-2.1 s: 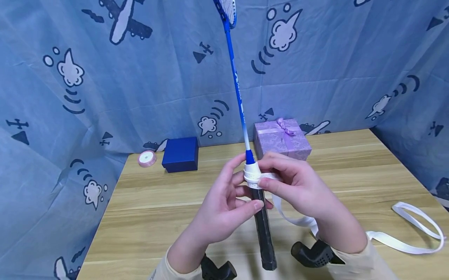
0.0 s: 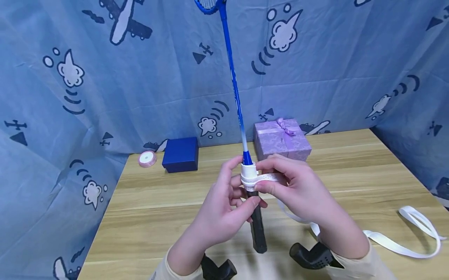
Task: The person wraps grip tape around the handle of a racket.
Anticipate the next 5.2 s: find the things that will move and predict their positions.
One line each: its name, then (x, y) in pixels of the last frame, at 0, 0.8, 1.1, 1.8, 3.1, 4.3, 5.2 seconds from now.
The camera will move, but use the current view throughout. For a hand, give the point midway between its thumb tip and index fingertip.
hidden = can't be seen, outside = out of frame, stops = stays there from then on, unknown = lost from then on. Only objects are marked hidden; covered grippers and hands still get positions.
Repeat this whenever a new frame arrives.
blue badminton racket: (243, 132) (242, 133) (239, 134) (235, 133) (237, 128) (231, 129) (232, 131)

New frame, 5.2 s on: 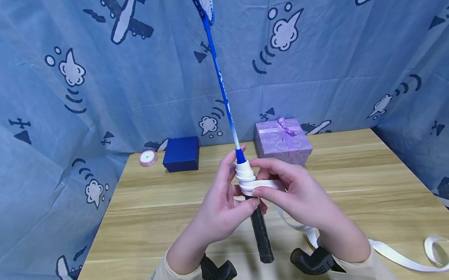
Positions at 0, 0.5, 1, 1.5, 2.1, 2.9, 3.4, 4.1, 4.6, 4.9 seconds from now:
blue badminton racket: (234, 131) (234, 131) (233, 132) (238, 129) (242, 126) (242, 126) (242, 124) (240, 124) (239, 122) (243, 122)
white grip tape: (253, 183) (253, 183) (251, 182) (251, 178) (251, 176) (252, 179) (250, 178) stops
right hand: (258, 179) (261, 172) (258, 177) (255, 178) (254, 175) (259, 174) (256, 173) (254, 169) stops

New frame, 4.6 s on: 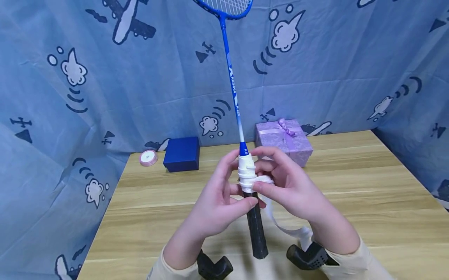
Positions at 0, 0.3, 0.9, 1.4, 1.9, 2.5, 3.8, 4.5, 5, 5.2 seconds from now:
left hand: (259, 174) (259, 174) (260, 173) (261, 172) (260, 171) (260, 174) (263, 179) stops

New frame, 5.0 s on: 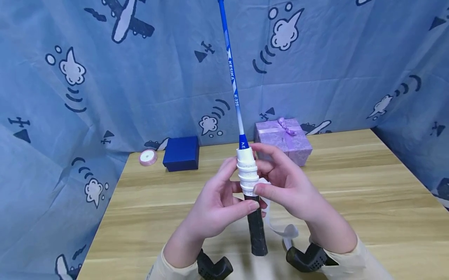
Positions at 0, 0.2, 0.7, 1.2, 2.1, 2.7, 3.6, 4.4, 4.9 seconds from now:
blue badminton racket: (239, 115) (242, 114) (239, 114) (235, 113) (234, 112) (233, 111) (233, 112) (208, 127) (209, 124)
white grip tape: (249, 175) (250, 174) (248, 173) (246, 173) (245, 169) (246, 170) (248, 170) (241, 177) (235, 181)
left hand: (264, 180) (264, 178) (261, 175) (260, 175) (256, 172) (257, 173) (259, 174) (243, 161) (236, 159)
right hand: (258, 167) (258, 167) (256, 166) (258, 165) (257, 162) (259, 163) (259, 169) (246, 175) (245, 177)

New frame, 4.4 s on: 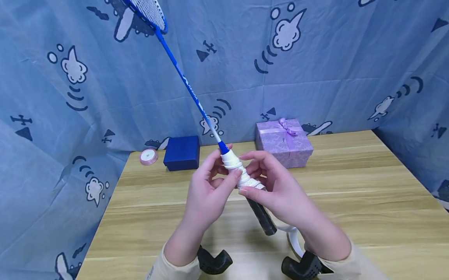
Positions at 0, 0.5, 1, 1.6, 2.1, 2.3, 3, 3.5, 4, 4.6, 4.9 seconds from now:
blue badminton racket: (210, 126) (211, 123) (218, 120) (221, 117) (218, 117) (219, 116) (218, 119) (218, 116) (220, 115) (214, 114) (215, 113)
white grip tape: (243, 176) (236, 180) (238, 177) (239, 174) (236, 177) (235, 178) (233, 184) (234, 181) (238, 180) (235, 176) (235, 177)
left hand: (244, 160) (238, 158) (238, 157) (238, 156) (236, 158) (235, 157) (235, 157) (234, 157) (239, 157) (233, 156) (233, 155)

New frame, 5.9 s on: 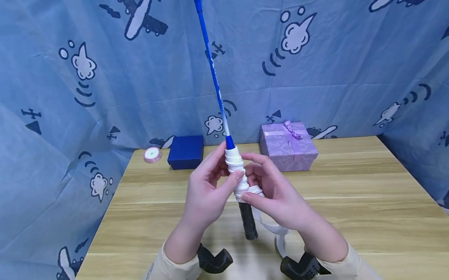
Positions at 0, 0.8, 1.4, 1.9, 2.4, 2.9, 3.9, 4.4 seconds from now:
blue badminton racket: (224, 117) (223, 113) (220, 112) (226, 111) (223, 111) (224, 110) (221, 109) (216, 109)
white grip tape: (243, 183) (242, 181) (240, 180) (240, 172) (240, 182) stops

